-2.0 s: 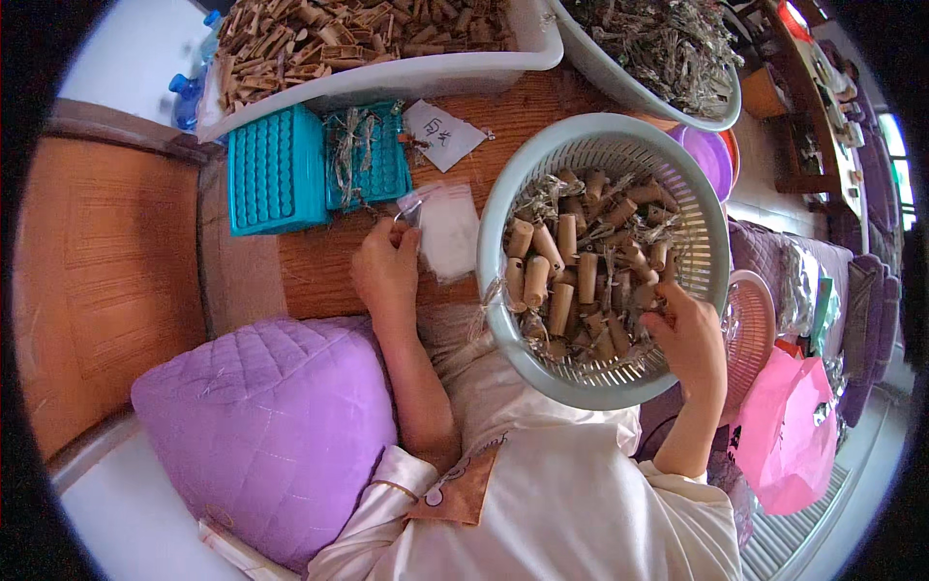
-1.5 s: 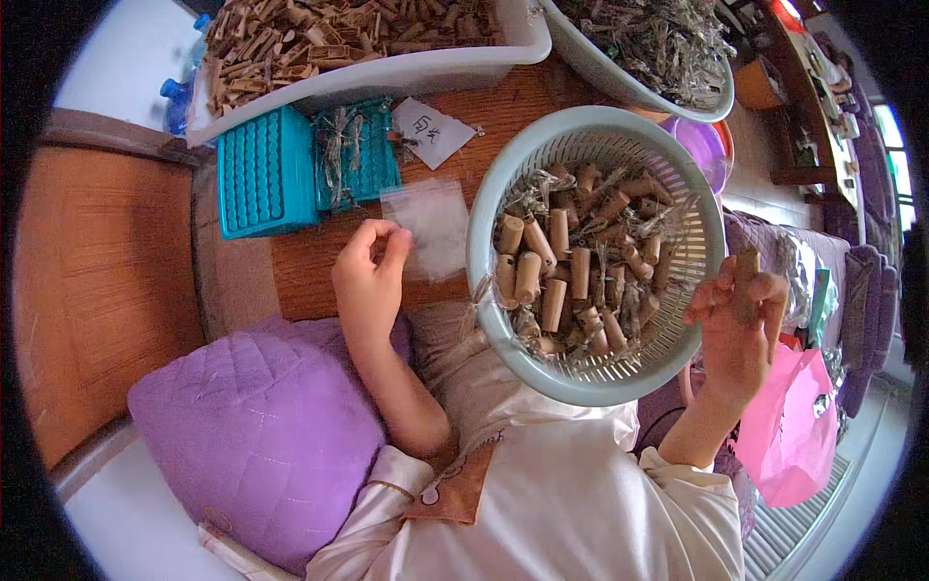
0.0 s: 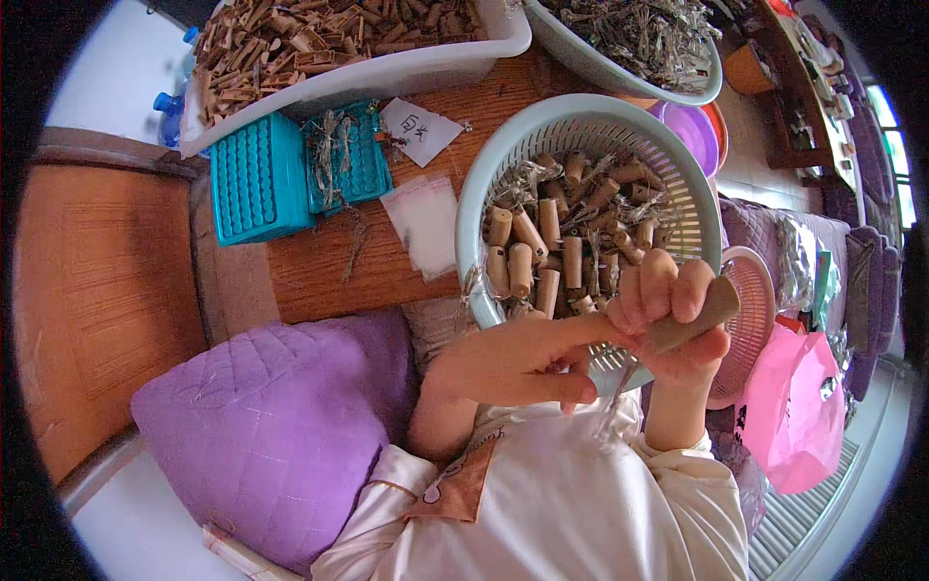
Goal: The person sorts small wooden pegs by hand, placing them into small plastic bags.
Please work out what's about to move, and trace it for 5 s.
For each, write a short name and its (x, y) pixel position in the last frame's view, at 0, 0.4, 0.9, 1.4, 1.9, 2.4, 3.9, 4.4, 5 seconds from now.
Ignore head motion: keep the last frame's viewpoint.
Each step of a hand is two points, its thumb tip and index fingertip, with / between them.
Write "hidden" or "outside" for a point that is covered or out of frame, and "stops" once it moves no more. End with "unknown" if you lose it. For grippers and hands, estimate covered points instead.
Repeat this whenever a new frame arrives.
wooden peg with cord: (692, 315) (696, 291) (582, 305) (711, 296) (611, 280) (590, 295) (531, 315) hidden hidden
small clear plastic bag: (615, 395) (614, 392) (577, 343) (537, 266) (554, 296) (570, 304) (536, 299) (529, 306) (552, 295)
left hand: (593, 394)/(627, 351) (588, 380)/(595, 367) (547, 335)/(535, 321) (532, 308)/(494, 252) (558, 343)/(527, 277) (571, 333)/(553, 261) (495, 297)/(462, 257) (503, 268)/(515, 263) (535, 296)/(531, 278)
right hand: (740, 358)/(674, 313) (733, 327)/(671, 266) (608, 312)/(583, 276) (707, 304)/(709, 271) (621, 303)/(643, 254) (592, 301)/(593, 269) (555, 289)/(533, 248) (542, 306)/(522, 262) (545, 292)/(529, 245)

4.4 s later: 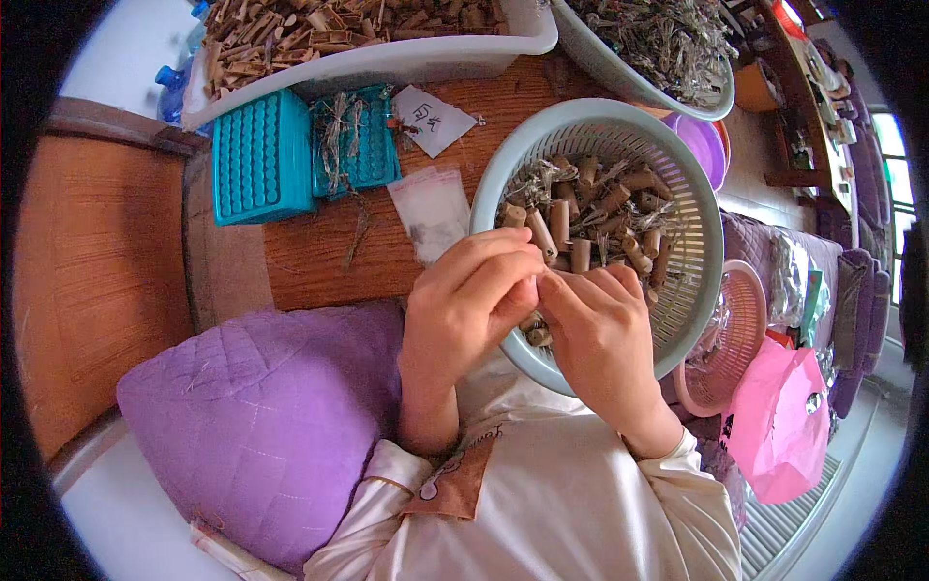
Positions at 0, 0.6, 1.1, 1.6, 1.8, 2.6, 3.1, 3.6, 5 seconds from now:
wooden peg with cord: hidden hidden hidden hidden hidden (558, 331) (549, 351) (659, 321) hidden
small clear plastic bag: (539, 305) (564, 296) (537, 299) (567, 295) (560, 311) (562, 326) (563, 348) (661, 318) hidden
left hand: (517, 266)/(530, 261) (550, 296)/(551, 277) (527, 273)/(526, 263) (571, 315)/(538, 287) (573, 310)/(537, 292) (552, 306)/(548, 269) (536, 295)/(541, 278) (483, 260)/(485, 260) (394, 226)/(384, 224)
right hand: (551, 306)/(537, 261) (559, 293)/(548, 244) (556, 317)/(538, 272) (579, 301)/(564, 262) (568, 304)/(556, 267) (630, 318)/(561, 285) (626, 294)/(582, 289) (689, 277)/(695, 307) (702, 246)/(682, 231)

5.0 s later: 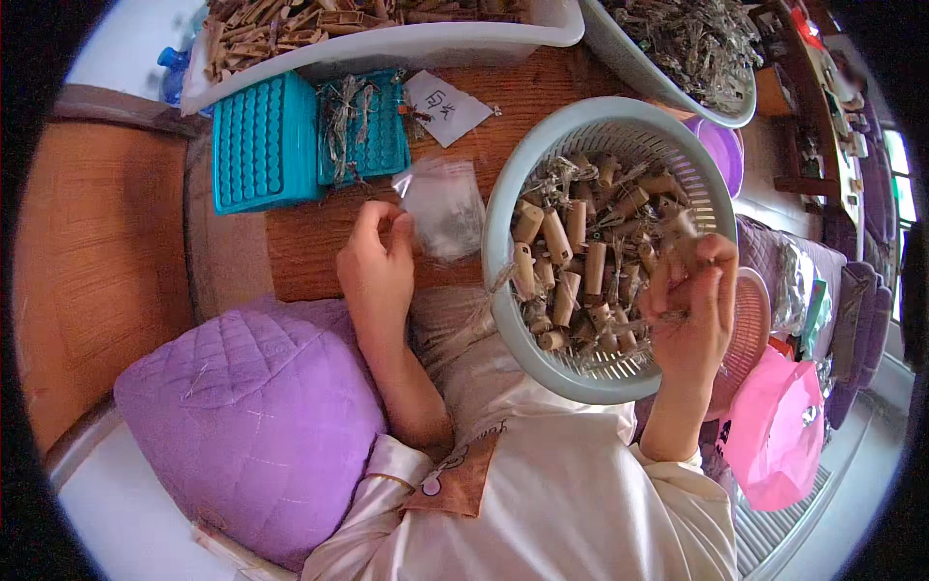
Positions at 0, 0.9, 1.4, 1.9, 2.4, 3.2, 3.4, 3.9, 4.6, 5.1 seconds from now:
wooden peg with cord: (679, 235) (663, 241) (662, 240) (682, 220) (597, 272) (642, 285) (626, 298) (590, 295) (575, 337) (588, 333)
small clear plastic bag: (433, 199) (444, 206) (454, 198) (628, 355) (581, 310) (593, 285) (597, 297) (586, 288) (579, 324) (555, 311)
left hand: (404, 217)/(393, 214) (416, 216)/(415, 196) (421, 214)/(421, 176) (562, 362)/(565, 331) (539, 290)/(529, 268) (569, 322)/(543, 265) (580, 340)/(560, 271) (562, 314)/(552, 272) (549, 307)/(530, 277) (512, 270)/(520, 261)
right hand: (723, 263)/(703, 244) (698, 254)/(682, 233) (699, 253)/(677, 225) (716, 246)/(688, 207) (618, 288)/(611, 254) (654, 311)/(675, 277) (635, 318)/(645, 281) (575, 343)/(586, 273) (589, 303)/(573, 275) (573, 329)/(567, 302)

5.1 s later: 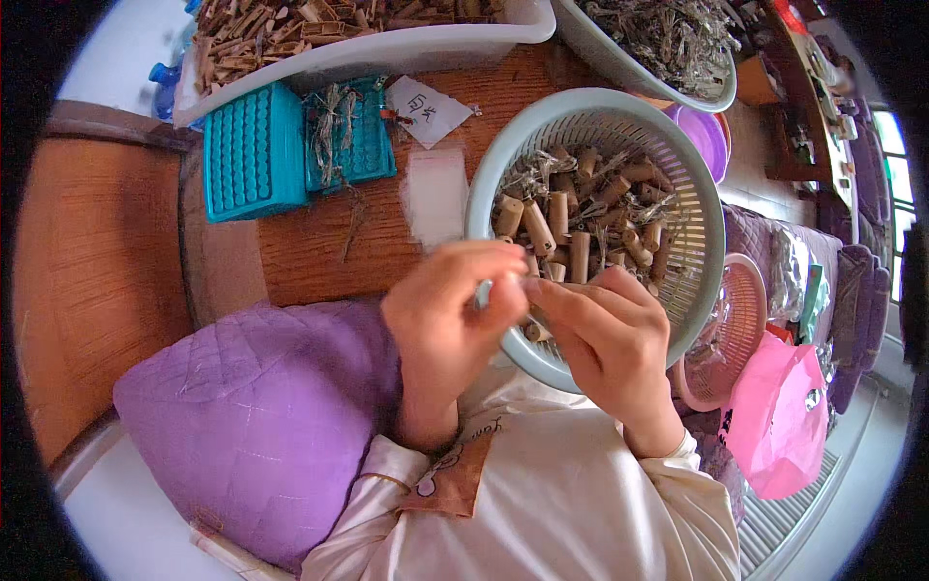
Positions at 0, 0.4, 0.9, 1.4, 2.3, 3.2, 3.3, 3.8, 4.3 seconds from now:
wooden peg with cord: (569, 319) (580, 316) (597, 369) hidden hidden hidden hidden hidden hidden
small clear plastic bag: (531, 298) (583, 310) (606, 369) (718, 311) hidden hidden hidden hidden hidden
wooden peg with cord: hidden hidden hidden hidden (603, 240) (589, 296) (600, 275) (720, 256) (679, 230)
small clear plastic bag: hidden hidden (430, 197) (430, 197) (410, 152) (588, 289) (570, 269) (585, 249) (596, 271)
left hand: (490, 261)/(497, 252) (447, 290)/(445, 273) (536, 321)/(531, 314) (384, 191)/(381, 200) (407, 195)/(407, 192) (556, 318)/(542, 279) (548, 304)/(530, 254) (559, 308)/(532, 240) (569, 332)/(552, 255)
right hand: (557, 318)/(547, 290) (627, 304)/(601, 288) (645, 299)/(631, 324) (749, 303)/(756, 311) (601, 288)/(616, 278) (605, 327)/(602, 264) (628, 304)/(633, 252) (730, 299)/(743, 230) (710, 242)/(708, 206)

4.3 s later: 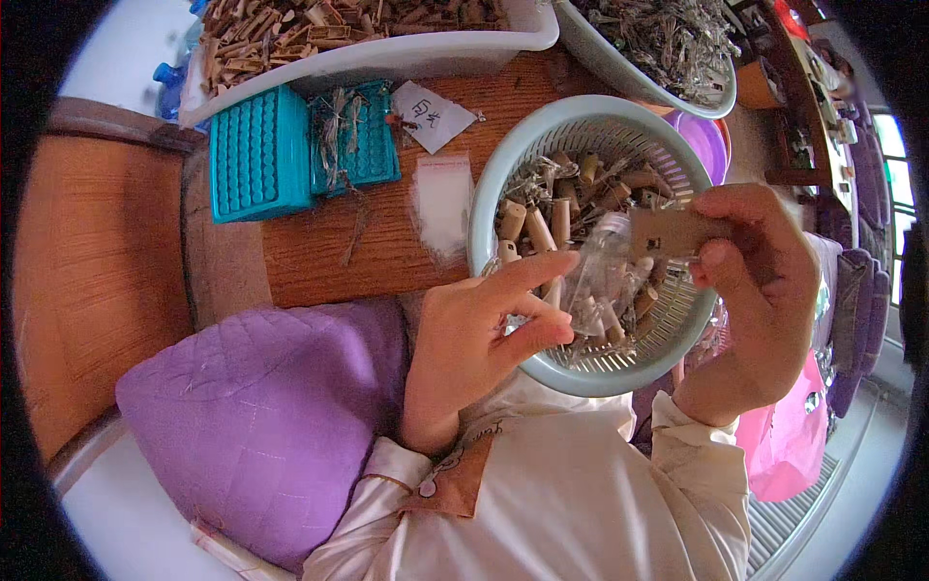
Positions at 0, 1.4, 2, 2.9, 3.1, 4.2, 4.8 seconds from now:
wooden peg with cord: (678, 234) (701, 244) (642, 229) (599, 207) (560, 243) (545, 282) (549, 311)
small clear plastic bag: (599, 273) (587, 246) (439, 214) (511, 255) (507, 262) (551, 266) (524, 303)
left hand: (573, 331)/(558, 257) (554, 300)/(548, 279) (430, 226)/(428, 222) (484, 304)/(450, 253) (500, 307)/(471, 249) (521, 277)/(487, 235) (414, 233)/(416, 230)
right hand: (707, 244)/(706, 212) (742, 274)/(746, 235) (679, 246)/(684, 210) (633, 231)/(640, 183) (592, 249)/(584, 207) (563, 267)/(552, 237) (547, 317)/(537, 279)

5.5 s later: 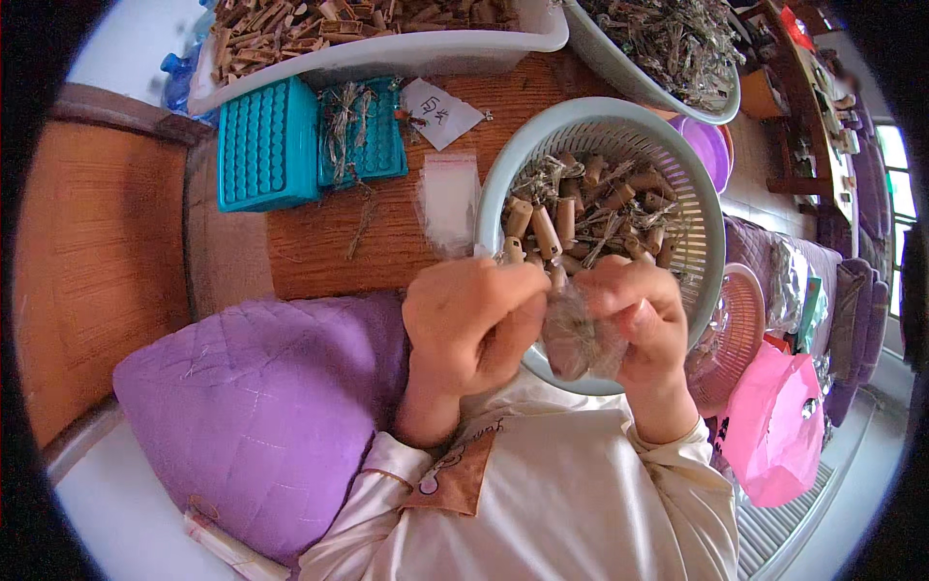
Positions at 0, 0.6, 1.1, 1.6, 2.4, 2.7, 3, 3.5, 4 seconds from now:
small clear plastic bag: (581, 331) (728, 314) hidden hidden hidden hidden hidden hidden hidden
wooden peg with cord: hidden (541, 233) (545, 230) (642, 260) (664, 244) (607, 252) (584, 262) (658, 254) (592, 296)
small clear plastic bag: hidden (446, 198) (451, 198) (442, 198) (609, 304) (583, 295) (588, 293) (584, 288) (566, 301)
left hand: (546, 292)/(543, 285) (386, 194)/(394, 193) (440, 199)/(413, 190) (406, 195)/(401, 191) (580, 326)/(590, 264) (560, 303)/(552, 277) (554, 294)/(541, 260) (549, 315)/(532, 257) (566, 337)/(562, 265)
right hand: (627, 317)/(574, 306) (749, 301)/(754, 299) (559, 257)/(568, 228) (658, 255)/(640, 225) (692, 273)/(684, 204) (620, 278)/(621, 234) (610, 288)/(607, 254) (674, 295)/(697, 268) (624, 311)/(615, 277)

